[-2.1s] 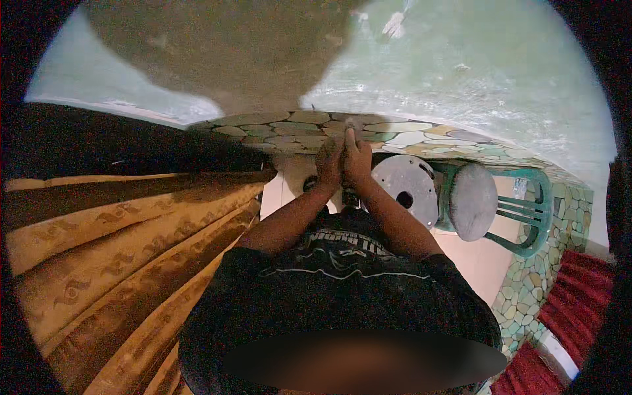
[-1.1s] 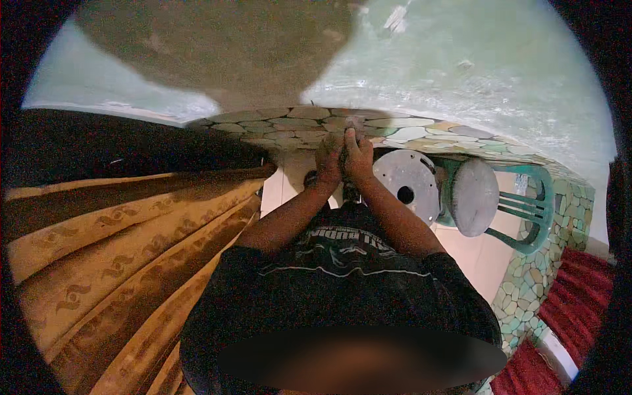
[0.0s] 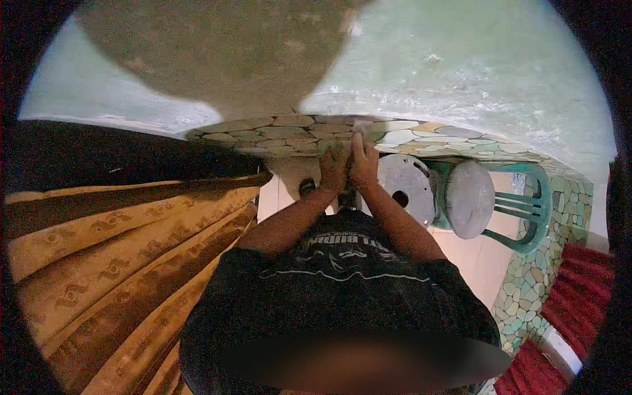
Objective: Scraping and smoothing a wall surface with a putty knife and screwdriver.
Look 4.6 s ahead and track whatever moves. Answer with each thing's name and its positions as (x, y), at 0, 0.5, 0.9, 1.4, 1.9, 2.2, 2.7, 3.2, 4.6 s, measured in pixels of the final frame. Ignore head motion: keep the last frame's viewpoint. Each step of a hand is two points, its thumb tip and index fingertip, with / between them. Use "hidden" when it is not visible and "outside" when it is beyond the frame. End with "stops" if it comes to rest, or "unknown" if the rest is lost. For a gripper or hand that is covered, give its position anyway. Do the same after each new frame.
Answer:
metal putty knife: (359, 131) (364, 134) (364, 134) (364, 123) (365, 125) (364, 127) (364, 121) (354, 134) (379, 116)
left hand: (349, 156)/(348, 142) (353, 159)/(352, 142) (353, 158)/(351, 142) (350, 153)/(347, 139) (353, 145)/(347, 138) (352, 147)/(351, 138) (351, 149)/(346, 131) (341, 158)/(339, 142) (368, 136)/(360, 128)
right hand: (356, 136)/(348, 147) (361, 134)/(354, 147) (360, 135)/(353, 151) (358, 131)/(352, 146) (358, 131)/(351, 141) (360, 131)/(354, 145) (356, 129)/(349, 139) (347, 137)/(342, 146) (375, 124)/(366, 138)

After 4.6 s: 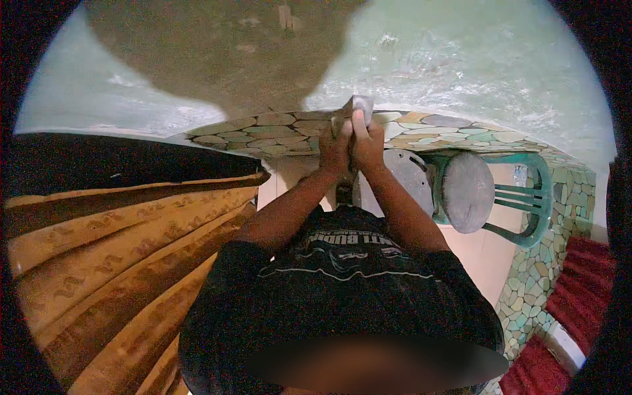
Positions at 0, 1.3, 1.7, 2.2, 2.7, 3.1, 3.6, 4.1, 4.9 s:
metal putty knife: (361, 110) (370, 118) (367, 126) (356, 125) (327, 122) (328, 122) (358, 121) (370, 122) (367, 129)
left hand: (352, 130)/(345, 123) (357, 147)/(352, 135) (360, 153)/(355, 145) (346, 155)/(344, 140) (316, 149)/(319, 138) (317, 144)/(324, 136) (345, 145)/(351, 137) (359, 152)/(356, 134) (354, 155)/(354, 140)
right hand: (355, 117)/(348, 132) (367, 127)/(359, 143) (363, 134)/(359, 149) (355, 131)/(344, 147) (320, 130)/(313, 143) (321, 126)/(311, 142) (356, 127)/(344, 137) (368, 127)/(362, 142) (362, 133)/(350, 143)

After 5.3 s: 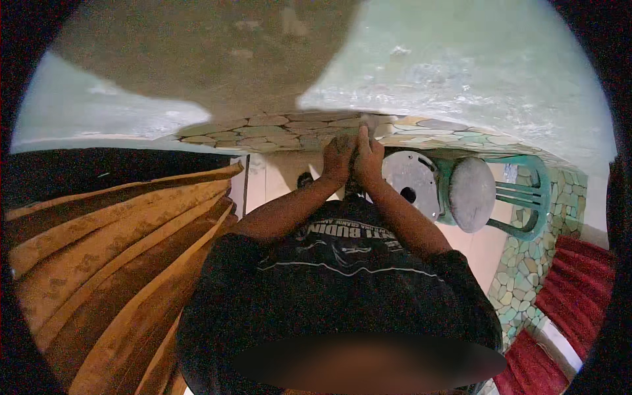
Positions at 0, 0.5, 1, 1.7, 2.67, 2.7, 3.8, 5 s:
left hand: (354, 153)/(354, 143) (352, 152)/(350, 143) (353, 156)/(352, 144) (355, 147)/(350, 139) (354, 139)/(352, 132) (356, 138)/(353, 131) (353, 152)/(354, 140) (349, 148)/(349, 137)
right hand: (362, 132)/(352, 144) (358, 134)/(350, 143) (360, 136)/(352, 144) (359, 131)/(354, 143) (363, 123)/(353, 131) (361, 126)/(354, 131) (362, 134)/(353, 145) (358, 129)/(353, 143)

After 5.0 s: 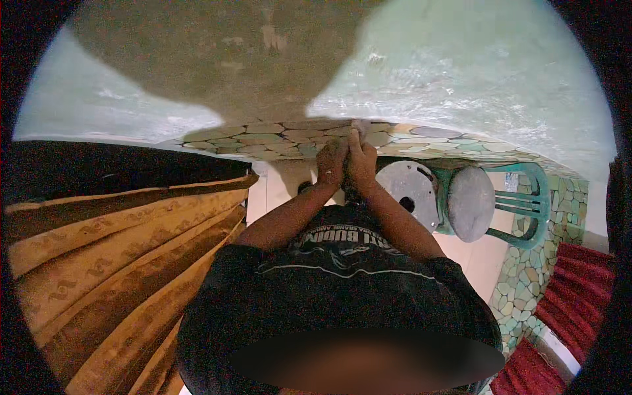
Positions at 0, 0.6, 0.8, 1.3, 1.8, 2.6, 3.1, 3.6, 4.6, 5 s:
left hand: (345, 152)/(345, 142) (347, 146)/(343, 142) (346, 147)/(343, 141) (345, 145)/(342, 139) (345, 146)/(344, 141) (340, 155)/(338, 147) (341, 155)/(339, 147) (341, 133)/(339, 133) (339, 165)/(339, 156) (344, 158)/(343, 146)
right hand: (352, 133)/(348, 147) (351, 131)/(347, 143) (353, 129)/(347, 140) (354, 128)/(348, 142) (353, 132)/(345, 141) (346, 140)/(337, 144) (348, 138)/(342, 147) (347, 123)/(338, 135) (348, 147)/(338, 151) (350, 141)/(342, 143)

